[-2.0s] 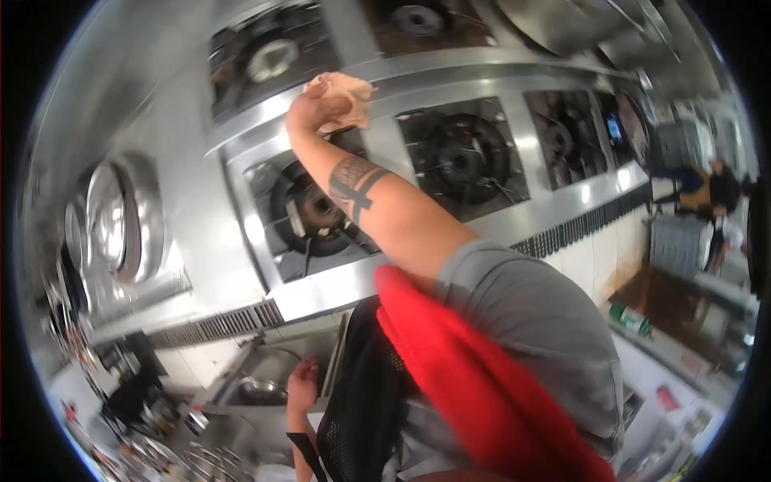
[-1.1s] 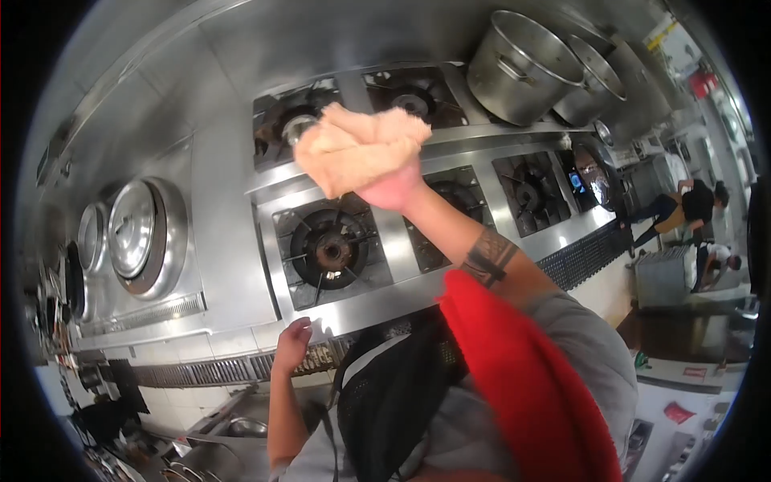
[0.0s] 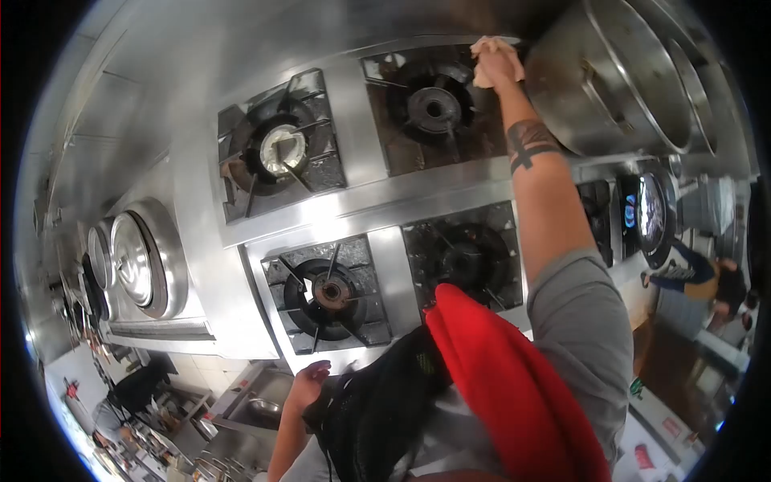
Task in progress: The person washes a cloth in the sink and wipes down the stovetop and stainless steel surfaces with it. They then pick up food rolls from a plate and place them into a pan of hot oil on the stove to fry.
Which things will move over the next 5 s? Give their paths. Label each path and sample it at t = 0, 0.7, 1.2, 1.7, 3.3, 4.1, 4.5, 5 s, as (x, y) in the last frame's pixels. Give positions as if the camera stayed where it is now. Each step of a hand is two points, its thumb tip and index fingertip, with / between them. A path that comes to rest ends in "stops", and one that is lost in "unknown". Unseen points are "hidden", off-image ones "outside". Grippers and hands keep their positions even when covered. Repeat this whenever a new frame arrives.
peach cleaning cloth: (496, 60) (330, 68) (467, 200) (356, 214) outside (98, 90) outside (99, 68)
left hand: (328, 375)/(327, 364) (327, 354)/(331, 344) (334, 373)/(339, 363) (323, 393)/(327, 385) (197, 221)/(195, 219) (203, 215)/(195, 215) (203, 211)/(195, 213) (198, 217)/(189, 216)
right hand: (484, 44)/(479, 56) (308, 88)/(315, 85) (461, 223)/(452, 205) (336, 236)/(326, 215) outside (95, 100)/(91, 95) outside (89, 95)/(89, 74)

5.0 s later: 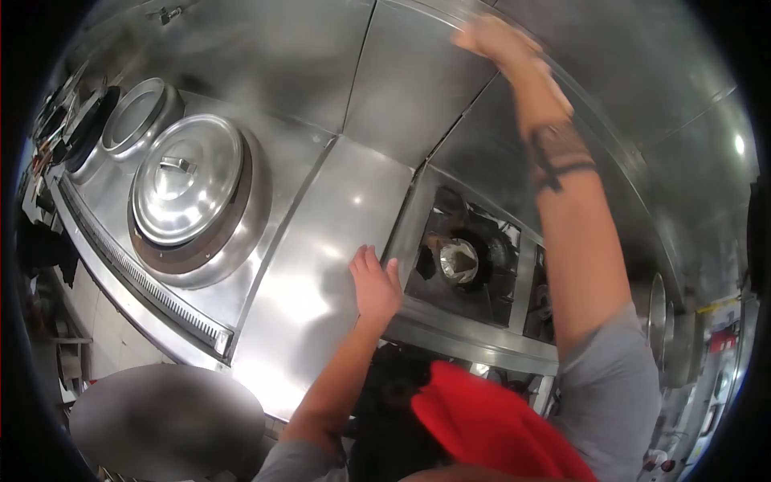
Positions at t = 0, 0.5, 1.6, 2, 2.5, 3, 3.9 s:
peach cleaning cloth: (512, 54) (549, 93) (512, 109) (578, 202) (596, 227) (620, 240) (624, 249)
right hand: (474, 40)/(484, 25) (542, 76)/(527, 65) (505, 104)/(518, 86) (573, 203)/(582, 192) (580, 206)/(586, 205) (630, 227)/(629, 220) (617, 216)/(615, 217)

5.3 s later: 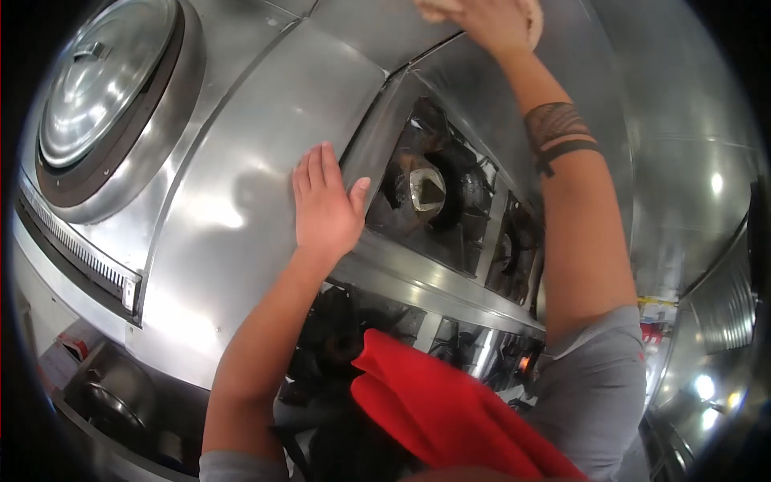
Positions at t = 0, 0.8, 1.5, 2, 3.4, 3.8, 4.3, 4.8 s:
peach cleaning cloth: (488, 14) (361, 18) (275, 41) (168, 293) (234, 341) (165, 370) (143, 351) (253, 93)
left hand: (361, 181)/(326, 145) (298, 296)/(282, 266) (211, 324)/(208, 308) (161, 349)/(159, 322) (153, 475)/(146, 454) outside/(177, 481) (157, 444)/(151, 428) (144, 371)/(140, 353)
right hand: (459, 14)/outside (361, 29)/(341, 10) (278, 46)/(282, 24) (177, 335)/(154, 307) (223, 360)/(212, 327) (185, 392)/(153, 382) (150, 376)/(122, 353) (246, 97)/(253, 70)

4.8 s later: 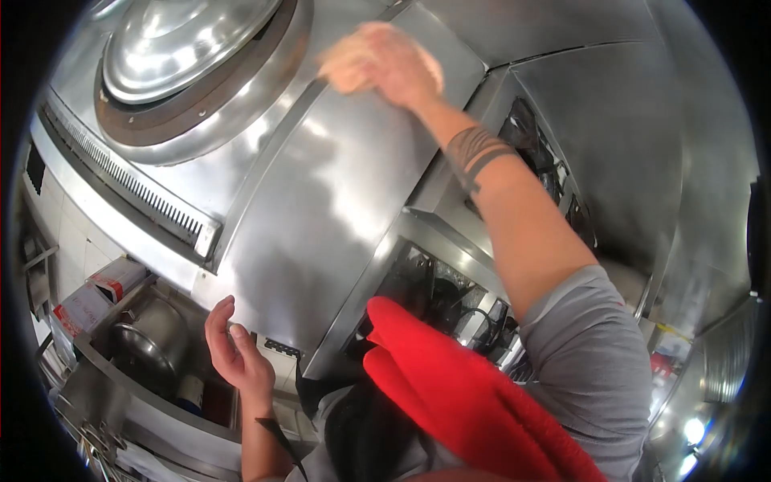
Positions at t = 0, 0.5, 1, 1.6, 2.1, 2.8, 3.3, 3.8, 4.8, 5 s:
peach cleaning cloth: (373, 63) (452, 69) (299, 308) (475, 72) (410, 220) (450, 186) (541, 291) (542, 346) (468, 266) (475, 304)
left hand: (236, 322)/(230, 303) (257, 325)/(253, 301) (271, 390)/(270, 364) (297, 338)/(299, 318) (309, 389)/(311, 363) (352, 394)/(358, 370) (447, 462)/(440, 443) (473, 466)/(467, 461) (352, 475)/(348, 473) unknown
right hand: (367, 66)/(374, 41) (437, 59)/(455, 40) (303, 319)/(290, 298) (482, 79)/(479, 79) (416, 230)/(411, 222) (446, 204)/(450, 193) (542, 301)/(544, 294) (555, 348)/(554, 344) (431, 255)/(428, 246) unknown

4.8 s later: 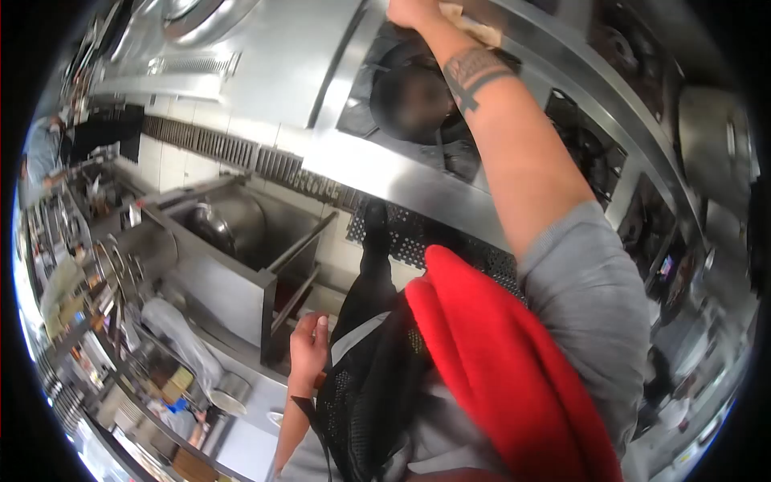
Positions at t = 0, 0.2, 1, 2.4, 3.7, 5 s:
peach cleaning cloth: (467, 22) (502, 68) (581, 261) (650, 318) (539, 286) (582, 273)

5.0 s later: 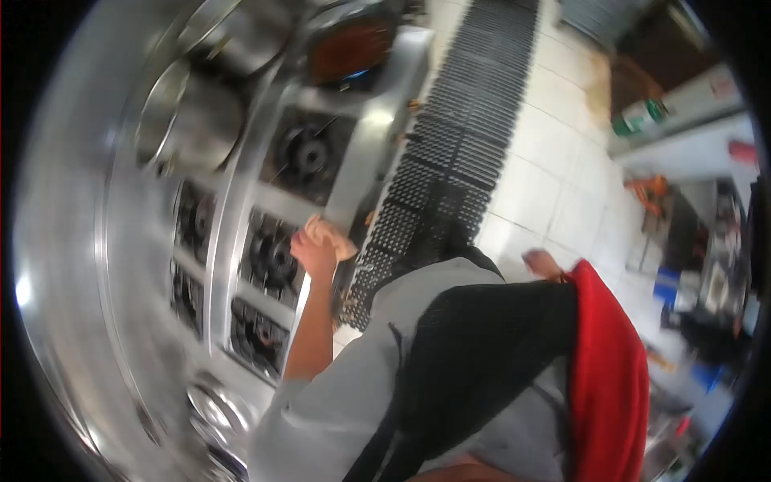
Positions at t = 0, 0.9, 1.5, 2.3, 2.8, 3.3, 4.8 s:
left hand: (327, 238)/(305, 227) (428, 167)/(427, 166) (378, 207)/(374, 209) (317, 243)/(318, 245) (334, 186)/(334, 186) (409, 212)/(409, 217) outside
right hand: (526, 261)/(528, 263) (521, 303)/(518, 305) (568, 213)/(567, 217) (530, 211)/(529, 209) (518, 161)/(519, 164) (510, 103)/(508, 103) outside

